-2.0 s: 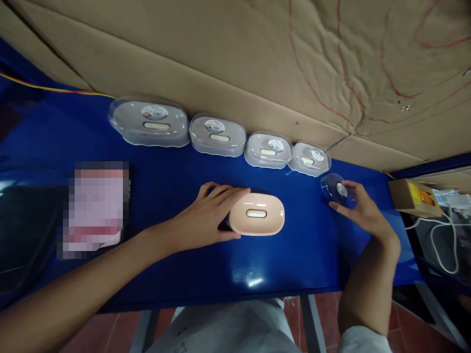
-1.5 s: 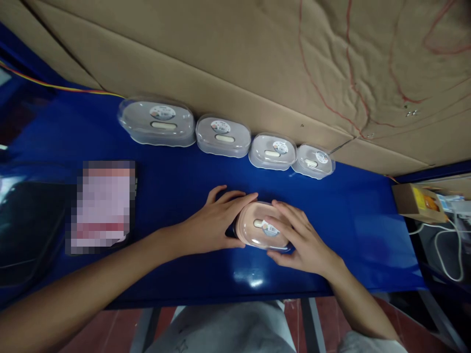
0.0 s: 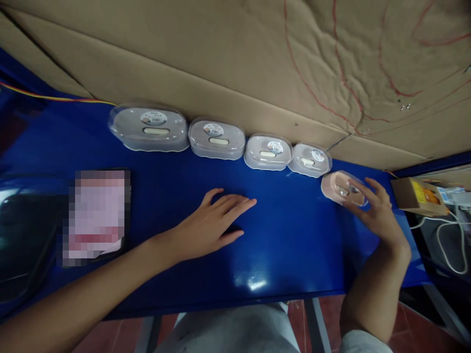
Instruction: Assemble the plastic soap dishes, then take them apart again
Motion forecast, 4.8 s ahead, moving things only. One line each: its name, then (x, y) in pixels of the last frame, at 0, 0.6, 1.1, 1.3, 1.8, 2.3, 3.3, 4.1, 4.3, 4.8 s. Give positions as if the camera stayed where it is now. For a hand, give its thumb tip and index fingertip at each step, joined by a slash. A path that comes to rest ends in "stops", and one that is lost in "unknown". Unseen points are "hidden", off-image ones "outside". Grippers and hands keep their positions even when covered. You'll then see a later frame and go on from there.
pink soap dish body: (343, 189) (343, 171) (357, 173) stops
clear lid of pink dish: (348, 187) (347, 168) (361, 170) stops
clear lid with sticker: (151, 123) (151, 123) (151, 123) (151, 123) (160, 127) (164, 140) (185, 145) (218, 180) (220, 183) (215, 188)
grey slotted soap tray: (149, 134) (149, 134) (149, 134) (149, 134) (160, 138) (167, 151) (188, 154) (220, 188) (215, 193) (211, 195)
left hand: (240, 227)/(256, 204) (238, 223)/(254, 202) (235, 215)/(245, 195) (220, 190)/(226, 169) (165, 153)/(146, 116) (172, 166)/(151, 137) (192, 165)/(175, 141) (228, 177)/(221, 152) (231, 170)/(222, 152) (236, 162)/(223, 148)
right hand: (345, 202)/(349, 185) (345, 182)/(357, 169) (314, 190)/(309, 187) (306, 196)/(299, 193) (294, 209)/(287, 208) (292, 208)/(285, 206) (289, 207)/(282, 204) (280, 190)/(280, 172) (280, 191)/(280, 172) (288, 188)/(285, 176)

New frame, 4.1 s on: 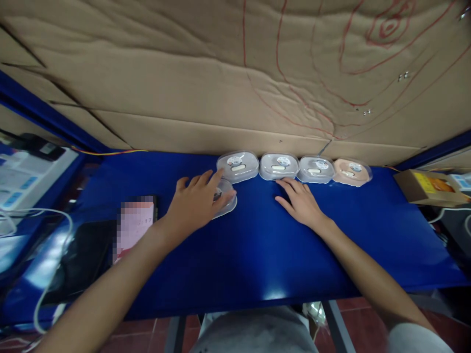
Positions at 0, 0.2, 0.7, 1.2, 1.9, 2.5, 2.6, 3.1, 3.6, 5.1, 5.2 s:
clear lid with sticker: (222, 195) (224, 197) (219, 201) (215, 200) (247, 225) (252, 226) (251, 224) (195, 174) (201, 165) (194, 164) (194, 164)
grey slotted soap tray: (224, 201) (221, 205) (217, 208) (215, 206) (247, 232) (250, 233) (249, 231) (243, 226) (242, 227) (245, 231) (245, 231)
left hand: (230, 191)/(223, 172) (232, 185)/(224, 172) (235, 179)/(225, 169) (235, 175)/(222, 157) (242, 251)/(254, 204) (248, 254)/(254, 206) (249, 252)/(252, 206) (199, 192)/(191, 162) (213, 190)/(203, 164) (249, 253)/(243, 215) (248, 252)/(243, 216)
right hand: (278, 198)/(276, 182) (278, 198)/(276, 182) (284, 195)/(281, 185) (311, 175)/(308, 186) (328, 178)/(317, 187) (259, 253)/(257, 212) (259, 252)/(259, 208) (258, 242)/(253, 213) (257, 244)/(252, 215) (261, 253)/(258, 205) (261, 252)/(258, 206)

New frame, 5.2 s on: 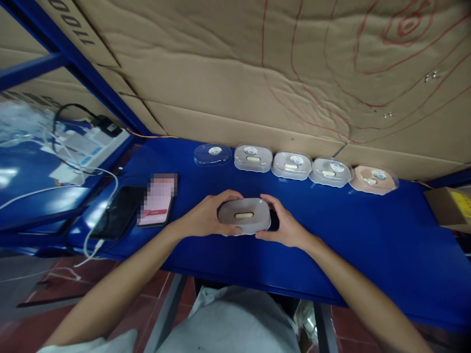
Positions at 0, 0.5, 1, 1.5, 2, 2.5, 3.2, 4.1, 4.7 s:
grey slotted soap tray: (244, 216) (255, 205) (218, 180) (206, 173) stops
cream soap dish base: (244, 216) (261, 221) (241, 215) (237, 221) (211, 200) (198, 200) stops
clear lid with sticker: (252, 154) (252, 154) (252, 154) (252, 154) (252, 154) (249, 154) (252, 172) (244, 158) (243, 156)
grey slotted soap tray: (253, 162) (253, 162) (253, 162) (253, 162) (253, 162) (248, 161) (250, 179) (246, 202) (239, 182)
cream soap dish base: hidden hidden hidden hidden hidden hidden hidden (243, 197) (227, 188)
left hand: (242, 232)/(244, 201) (252, 217)/(246, 196) (220, 194)/(215, 172) (231, 213)/(237, 198) (212, 217)/(222, 211) (239, 193)/(246, 190) (239, 197)/(223, 157) (243, 227)/(245, 178) (238, 199)/(228, 162)
right hand: (255, 238)/(260, 196) (269, 216)/(268, 187) (252, 232)/(257, 197) (249, 237)/(250, 205) (251, 232)/(247, 207) (252, 178)/(248, 156) (250, 194)/(246, 159) (248, 170)/(246, 153) (243, 207)/(232, 168)

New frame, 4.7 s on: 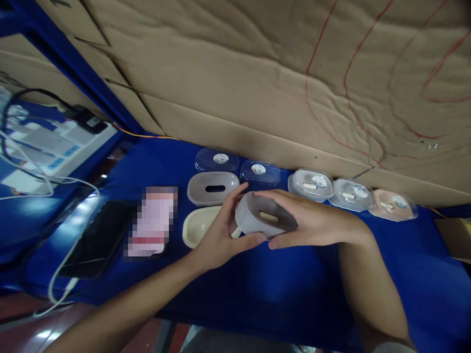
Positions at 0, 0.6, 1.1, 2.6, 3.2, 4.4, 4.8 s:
grey slotted soap tray: (265, 216) (285, 199) (262, 200) stops
cream soap dish base: (254, 227) (282, 265) (280, 255) (291, 250) (262, 237) stops
clear lid with sticker: (313, 182) (313, 182) (313, 182) (307, 185) (294, 215) (298, 188) (298, 184)
grey slotted soap tray: (310, 188) (310, 188) (310, 188) (305, 191) (289, 223) (300, 251) (298, 247)
left hand: (265, 238)/(249, 185) (277, 303)/(288, 239) (263, 275)/(277, 245) (299, 258)/(307, 250) (299, 257)/(273, 191) (309, 292)/(292, 219) (307, 283)/(288, 215)
right hand: (272, 251)/(254, 193) (288, 218)/(277, 191) (266, 219)/(255, 190) (310, 207)/(308, 173) (305, 252)/(286, 187) (304, 209)/(294, 175) (299, 194)/(293, 174)

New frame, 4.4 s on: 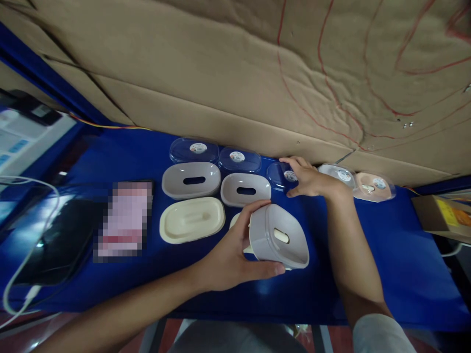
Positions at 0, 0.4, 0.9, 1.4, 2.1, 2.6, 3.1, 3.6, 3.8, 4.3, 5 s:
grey slotted soap tray: (279, 236) (276, 232) (269, 218) (292, 193) (286, 199) (289, 198) stops
cream soap dish base: (280, 236) (275, 232) (264, 230) (265, 235) (275, 261) (279, 249) (312, 251) (308, 242) (323, 234) stops
clear lid with sticker: (339, 175) (339, 175) (339, 175) (339, 175) (339, 175) (339, 175) (339, 175) (339, 175) (339, 175) (337, 192) (345, 214)
grey slotted soap tray: (339, 179) (339, 179) (339, 179) (339, 179) (339, 179) (339, 179) (339, 179) (339, 179) (339, 179) (332, 198) (295, 267)
left hand: (286, 275)/(271, 205) (284, 266)/(267, 201) (274, 246)/(257, 189) (276, 250)/(263, 196) (289, 286)/(283, 215) (289, 285)/(278, 214) (267, 253)/(272, 246) (265, 253)/(278, 247) (270, 261)/(284, 256) (274, 270)/(288, 268) (290, 314)/(278, 225)
right hand: (289, 196)/(278, 162) (282, 181)/(276, 161) (272, 253)/(244, 193) (291, 210)/(276, 172) (285, 214)/(276, 180) (285, 286)/(278, 209) (313, 268)/(312, 229) (302, 261)/(297, 229) (322, 228)/(320, 200) (331, 211)/(339, 180) (325, 246)/(335, 187)

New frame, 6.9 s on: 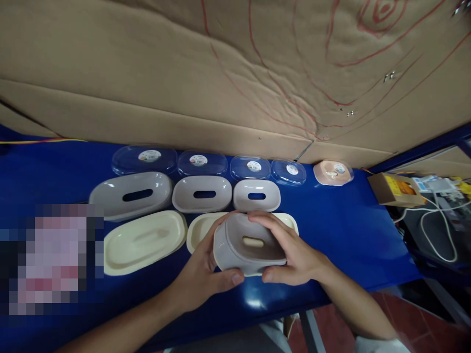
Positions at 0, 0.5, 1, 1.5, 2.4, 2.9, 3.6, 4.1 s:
pink soap dish body: (333, 174) (333, 174) (333, 174) (333, 174) (333, 174) (333, 174) (331, 178) (342, 190)
clear lid of pink dish: (336, 171) (336, 171) (336, 171) (336, 171) (336, 171) (336, 171) (333, 175) (346, 186)
grey slotted soap tray: (249, 244) (307, 183) (300, 196) stops
cream soap dish base: (252, 244) (248, 257) (252, 262) (255, 272) (323, 233) (312, 225) (318, 227) (318, 227)
left hand: (243, 279)/(238, 216) (233, 296)/(237, 216) (243, 308)/(244, 221) (253, 332)/(251, 229) (229, 244)/(238, 224) (188, 261)/(169, 233) (194, 258)/(197, 240) (239, 283)/(249, 249)
right hand: (261, 290)/(250, 218) (311, 209)/(315, 177) (302, 213)/(300, 186) (300, 208)/(302, 178) (321, 256)/(317, 226) (313, 247)/(305, 225) (327, 188)/(334, 169) (332, 204)/(348, 180)

